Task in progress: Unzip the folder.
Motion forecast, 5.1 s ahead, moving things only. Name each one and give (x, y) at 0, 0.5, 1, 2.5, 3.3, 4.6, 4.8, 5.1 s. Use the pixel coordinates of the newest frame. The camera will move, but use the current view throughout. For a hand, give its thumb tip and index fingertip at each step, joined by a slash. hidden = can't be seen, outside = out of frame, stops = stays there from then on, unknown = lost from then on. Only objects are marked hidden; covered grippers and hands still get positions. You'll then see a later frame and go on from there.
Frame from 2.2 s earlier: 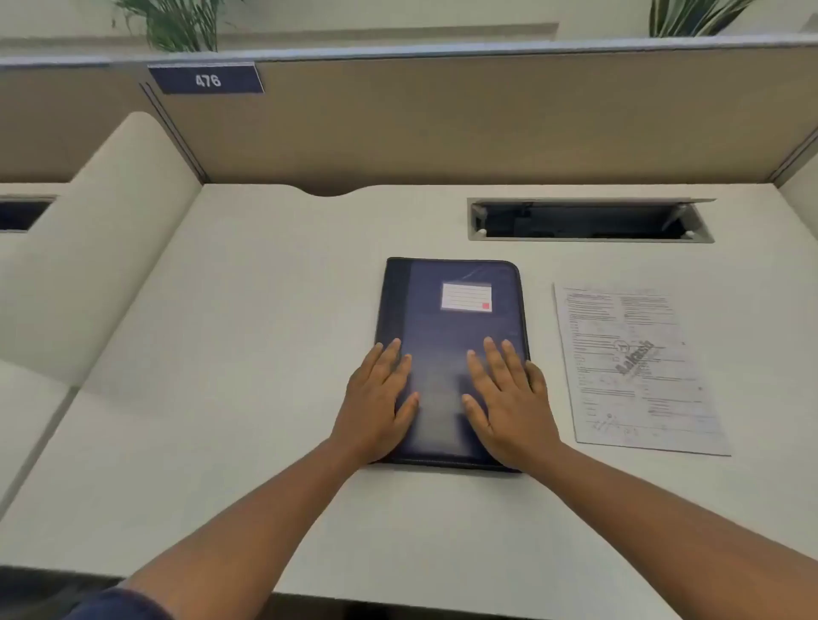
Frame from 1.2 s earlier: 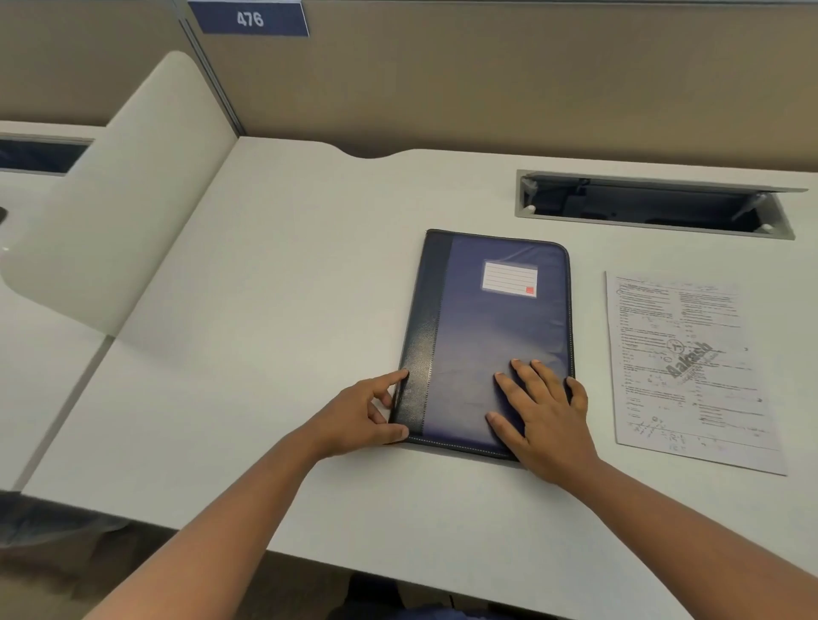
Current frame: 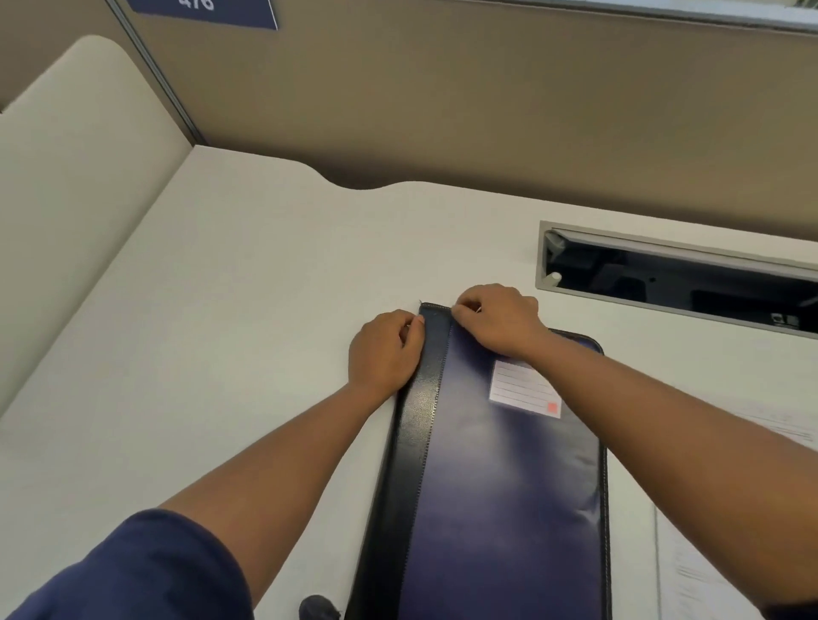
blue zippered document folder: (496, 470) (492, 468) (492, 465) (490, 470) (486, 470) (480, 482) stops
left hand: (415, 316)/(413, 336) (414, 320)/(412, 339) (416, 297)/(406, 331) (477, 315)/(480, 320) (472, 314)/(478, 318) (597, 357)/(587, 352) (591, 358)/(585, 351) (587, 354)/(583, 348)
right hand: (458, 306)/(460, 318) (422, 302)/(429, 299) (435, 299)/(439, 288) (516, 317)/(502, 318) (601, 335)/(588, 339) (620, 397)/(614, 400) (614, 411)/(608, 413) (608, 442)/(603, 444)

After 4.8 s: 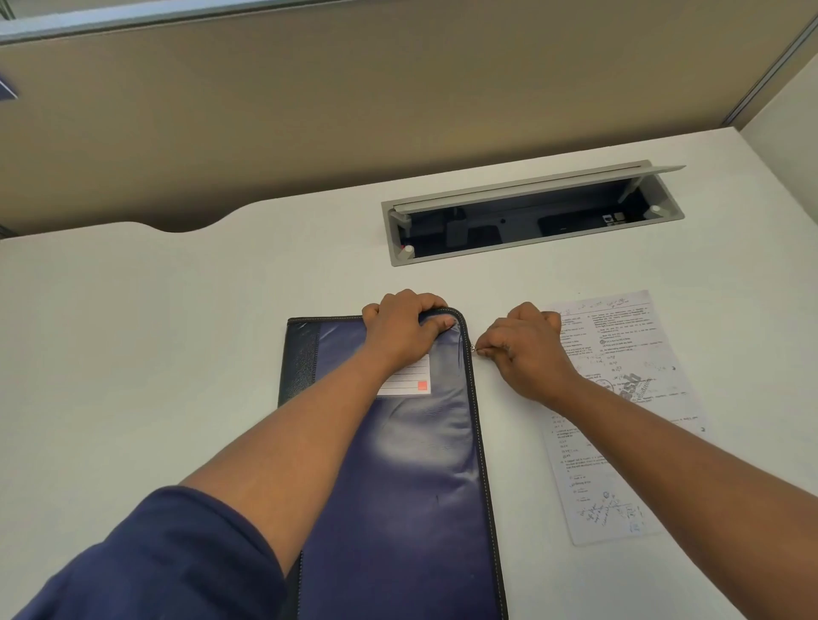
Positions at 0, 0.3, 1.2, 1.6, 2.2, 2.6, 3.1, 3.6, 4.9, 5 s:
left hand: (449, 313)/(447, 308) (446, 311)/(444, 307) (468, 419)/(488, 412) (463, 424)/(475, 424) (460, 419)/(478, 424) (491, 548)/(517, 520) (499, 546)/(515, 545) (503, 540)/(517, 537) (512, 540)/(526, 532) (512, 541)/(525, 529)
right hand: (486, 352)/(480, 356) (486, 381)/(481, 385) (496, 455)/(495, 458) (503, 463)/(497, 468) (529, 568)/(529, 573) (530, 581)/(532, 587) (520, 597)/(515, 609) (529, 591)/(525, 602) (500, 603)/(499, 615) (497, 599)/(496, 606)

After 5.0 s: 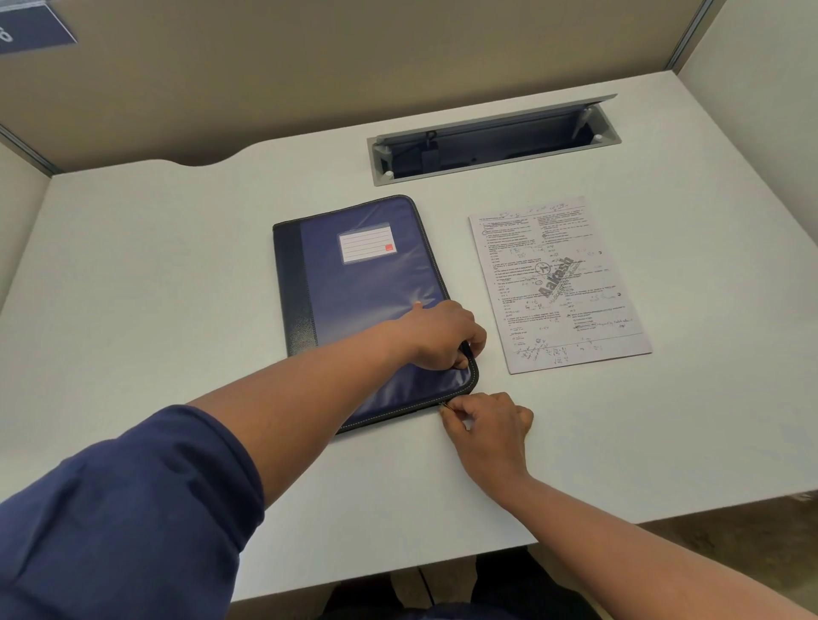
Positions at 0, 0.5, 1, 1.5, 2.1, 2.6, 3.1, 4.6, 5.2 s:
blue zippered document folder: (369, 307) (369, 306) (368, 306) (369, 305) (361, 307) (351, 302) (344, 303) stops
left hand: (460, 364)/(470, 356) (460, 364)/(471, 356) (458, 361)/(469, 357) (440, 368)/(451, 346) (451, 413)/(435, 417) (436, 405)/(419, 409) (416, 395)/(412, 408) (367, 413)/(372, 424) (265, 435)/(272, 443)
right hand: (448, 407)/(448, 413) (469, 405)/(464, 419) (449, 413)/(450, 428) (449, 408)/(453, 422) (454, 358)/(471, 358) (440, 363)/(454, 363) (431, 360)/(443, 361) (421, 358)/(445, 353) (434, 355)/(455, 350)

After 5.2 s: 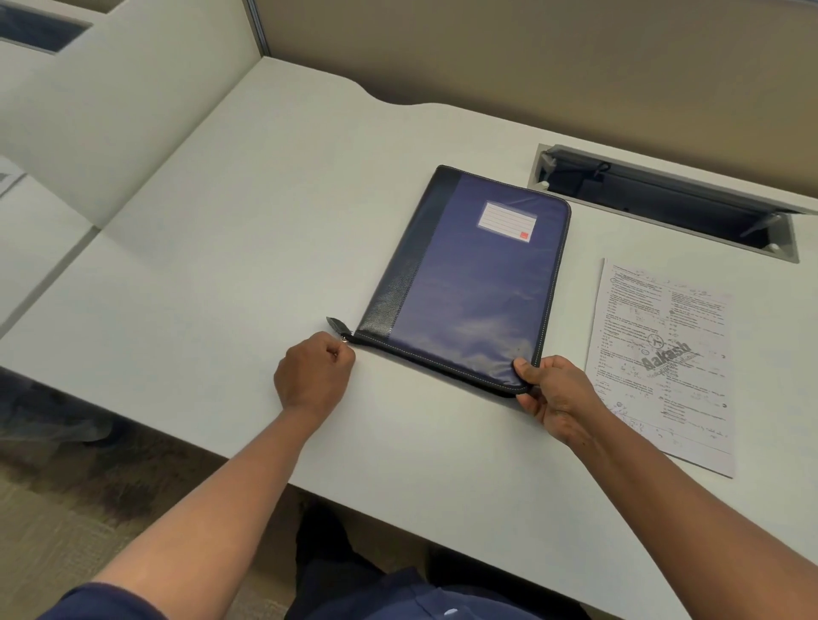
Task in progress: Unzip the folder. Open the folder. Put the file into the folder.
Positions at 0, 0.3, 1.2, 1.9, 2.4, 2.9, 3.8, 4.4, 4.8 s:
blue zippered document folder: (469, 274) (474, 279) (501, 287) (422, 269) (408, 274) (415, 288) stops
left hand: (339, 350)/(342, 359) (347, 346)/(344, 327) (426, 297)/(428, 293) (395, 168)/(428, 118) (294, 186)/(328, 140) (293, 259)/(283, 213) (534, 316)/(551, 279) (627, 339)/(625, 330) (634, 338)/(642, 335)
right hand: (515, 364)/(540, 369) (526, 367)/(548, 376) (569, 343)/(560, 327) (465, 277)/(485, 254) (508, 363)/(543, 351) (516, 371)/(549, 372) (606, 369)/(642, 357) (643, 400)/(669, 380) (644, 400)/(667, 379)

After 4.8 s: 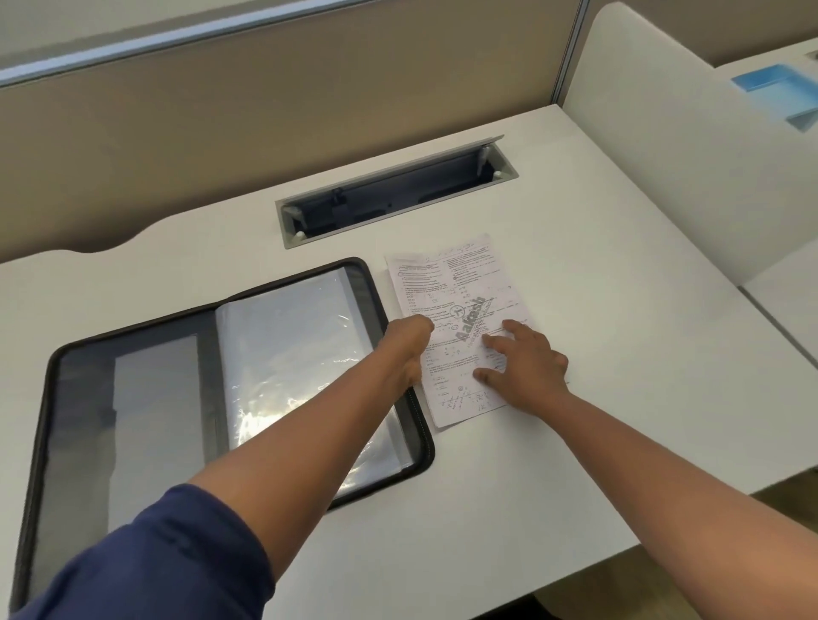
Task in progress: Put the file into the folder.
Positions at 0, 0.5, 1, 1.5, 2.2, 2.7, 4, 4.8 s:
stack of printed papers: (469, 325) (471, 313) (487, 246) (494, 274) (287, 266) (274, 221) (237, 163) (268, 202)
left hand: (428, 331)/(433, 324) (430, 313)/(436, 301) (425, 266)/(424, 248) (432, 291)/(436, 274) (233, 287)/(235, 279) (182, 289)/(194, 288) (244, 312)/(249, 311) (255, 303)/(245, 297)
right hand: (475, 370)/(483, 336) (484, 350)/(511, 309) (532, 289)/(534, 269) (519, 314)/(520, 287) (347, 278)/(335, 273) (326, 231)/(317, 230) (284, 198)/(275, 192) (312, 219)/(304, 213)

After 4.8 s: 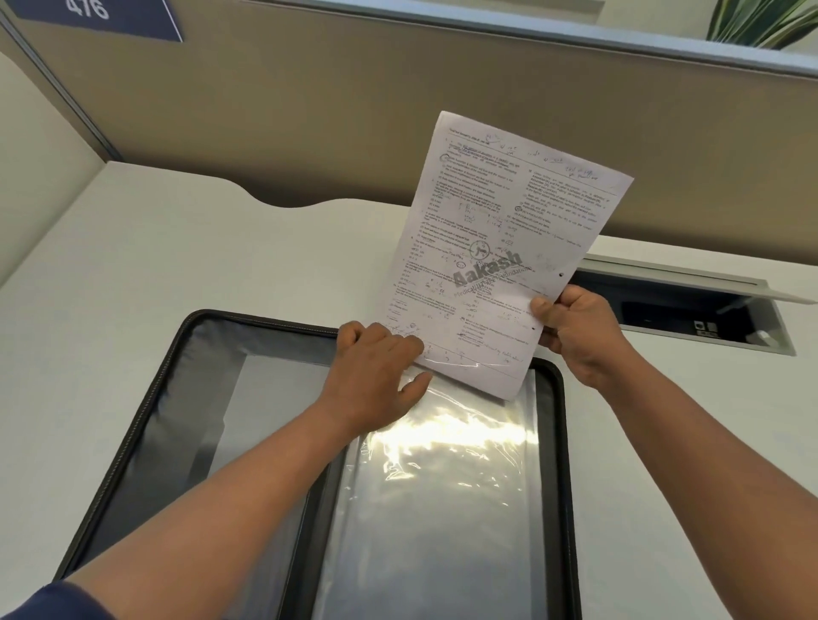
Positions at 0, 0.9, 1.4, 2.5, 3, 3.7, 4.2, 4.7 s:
stack of printed papers: (493, 256) (495, 258) (497, 269) (492, 274) (467, 301) (454, 349) (454, 354) (453, 381)
left hand: (424, 372)/(413, 356) (376, 330)/(383, 314) (386, 331)/(397, 324) (390, 338)/(401, 322) (420, 373)/(383, 270) (427, 385)/(413, 317) (428, 383)/(409, 310) (429, 385)/(403, 302)
right hand: (532, 300)/(527, 288) (536, 303)/(531, 289) (539, 309)/(533, 298) (536, 308)/(531, 296) (519, 319)/(512, 312) (507, 358)/(498, 355) (521, 321)/(513, 324) (520, 351)/(514, 353)

